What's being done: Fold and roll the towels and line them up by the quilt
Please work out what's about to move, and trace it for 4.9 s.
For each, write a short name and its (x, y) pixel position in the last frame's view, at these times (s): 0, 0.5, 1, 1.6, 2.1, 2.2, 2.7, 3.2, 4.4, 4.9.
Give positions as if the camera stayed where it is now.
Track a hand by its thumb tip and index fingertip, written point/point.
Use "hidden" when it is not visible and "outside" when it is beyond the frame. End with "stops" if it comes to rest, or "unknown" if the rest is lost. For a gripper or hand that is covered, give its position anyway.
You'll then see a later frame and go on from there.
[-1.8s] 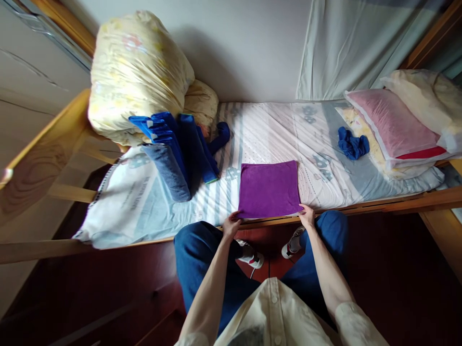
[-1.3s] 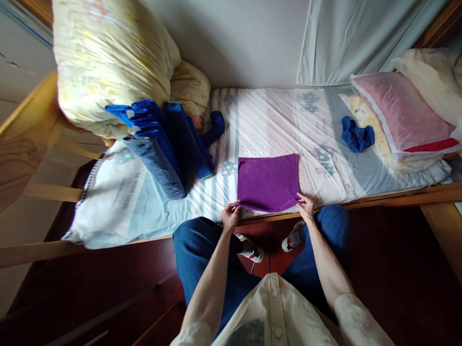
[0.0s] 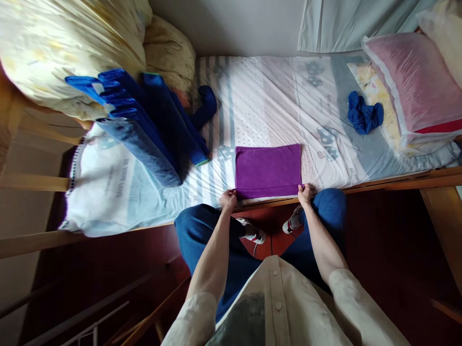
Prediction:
left hand: (234, 190)/(235, 192) (235, 190)/(234, 191) (236, 190)/(235, 191) (235, 189)/(233, 187) (250, 198)/(254, 188) (248, 198)/(254, 187) (243, 195)/(253, 187) (240, 199)/(244, 191) (235, 190)/(235, 190) unknown
right hand: (299, 185)/(299, 186) (297, 184)/(298, 185) (296, 183)/(298, 183) (305, 181)/(307, 182) (290, 194)/(282, 186) (293, 192)/(284, 186) (298, 188)/(292, 182) (297, 192)/(294, 187) (298, 185)/(299, 187) (297, 184)/(298, 184)

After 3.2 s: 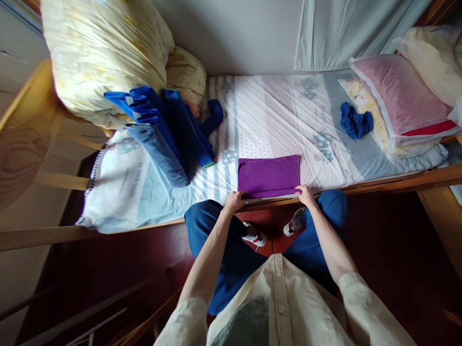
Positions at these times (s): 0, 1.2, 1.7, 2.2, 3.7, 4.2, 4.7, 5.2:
left hand: (241, 199)/(246, 192) (237, 190)/(237, 191) unknown

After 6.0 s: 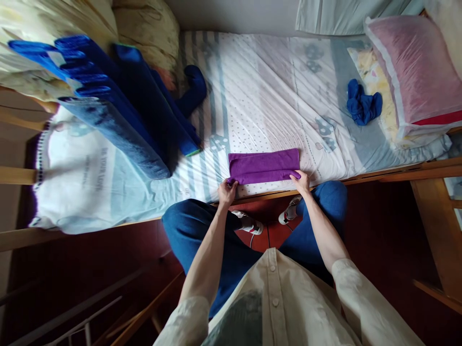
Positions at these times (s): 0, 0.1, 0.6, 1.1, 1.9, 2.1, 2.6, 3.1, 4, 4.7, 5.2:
left hand: (236, 180)/(234, 181) (234, 179)/(233, 181) (229, 178)/(231, 183) (230, 179)/(231, 186) (249, 188)/(242, 170) (244, 188)/(239, 169) (233, 185)/(243, 175) (233, 179)/(234, 171) (227, 172)/(227, 172) (227, 174)/(223, 173) (256, 191)/(257, 190)
right hand: (291, 174)/(292, 171) (292, 172)/(293, 170) (296, 172)/(298, 173) (295, 173)/(296, 175) (281, 184)/(278, 171) (285, 183)/(280, 171) (292, 178)/(283, 169) (293, 170)/(293, 164) (294, 167)/(295, 171) (296, 166)/(297, 167) (272, 168)/(268, 161)

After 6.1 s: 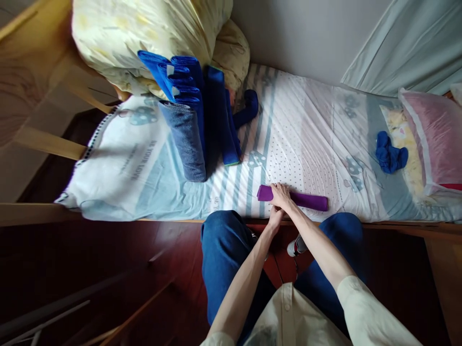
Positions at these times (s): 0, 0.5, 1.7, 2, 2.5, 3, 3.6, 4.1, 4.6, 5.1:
purple towel: (292, 198) (266, 173) (226, 128) (227, 130) (229, 132) (225, 130) (245, 135) (252, 143) stops
left hand: (287, 208)/(284, 202) (282, 188)/(277, 182) (237, 162)/(231, 155) (239, 167)/(233, 158) (243, 167)/(236, 164) (233, 163)/(211, 146) (253, 175)/(257, 167) (287, 194)/(287, 191) (296, 195)/(292, 195) (295, 195)/(292, 195)
right hand: (272, 201)/(270, 188) (249, 165)/(255, 158) (204, 109)/(220, 102) (205, 110)/(221, 103) (206, 113)/(224, 108) (206, 120)/(234, 104) (319, 213)/(320, 206) (367, 202)/(366, 198) (372, 175)/(373, 169) (363, 165)/(364, 161)

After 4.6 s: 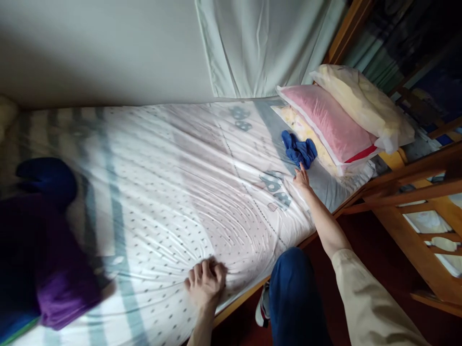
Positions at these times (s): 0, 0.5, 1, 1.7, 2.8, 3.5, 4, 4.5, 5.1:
blue towel with pink mark: (299, 151) (296, 152) (260, 255) outside hidden hidden outside (273, 249) (243, 220)
left hand: (214, 265)/(212, 265) (214, 264)/(212, 264) (213, 275)/(213, 272) outside unknown
right hand: (294, 178)/(292, 170) (279, 174)/(279, 168) (274, 285)/(269, 295) outside outside outside outside/(455, 273) (366, 184)/(361, 184) (319, 199)/(313, 198)

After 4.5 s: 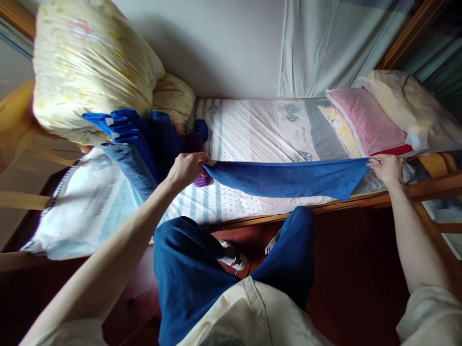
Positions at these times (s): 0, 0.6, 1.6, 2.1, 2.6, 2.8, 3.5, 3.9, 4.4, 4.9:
blue towel with pink mark: (289, 179) (276, 171) (269, 184) stops
left hand: (202, 160)/(207, 160) (220, 187)/(226, 188) (250, 192)/(251, 186) (255, 193)/(252, 186) (255, 195)/(253, 185) (255, 195)/(253, 185) (254, 195)/(252, 185) (259, 191)/(257, 182) (270, 185)/(273, 177) (215, 196)/(216, 188)
right hand: (369, 160)/(365, 160) (334, 177)/(330, 175) (290, 184)/(287, 178) (254, 193)/(247, 185) (280, 184)/(274, 178) (301, 182)/(298, 175) (317, 181)/(316, 173) stops

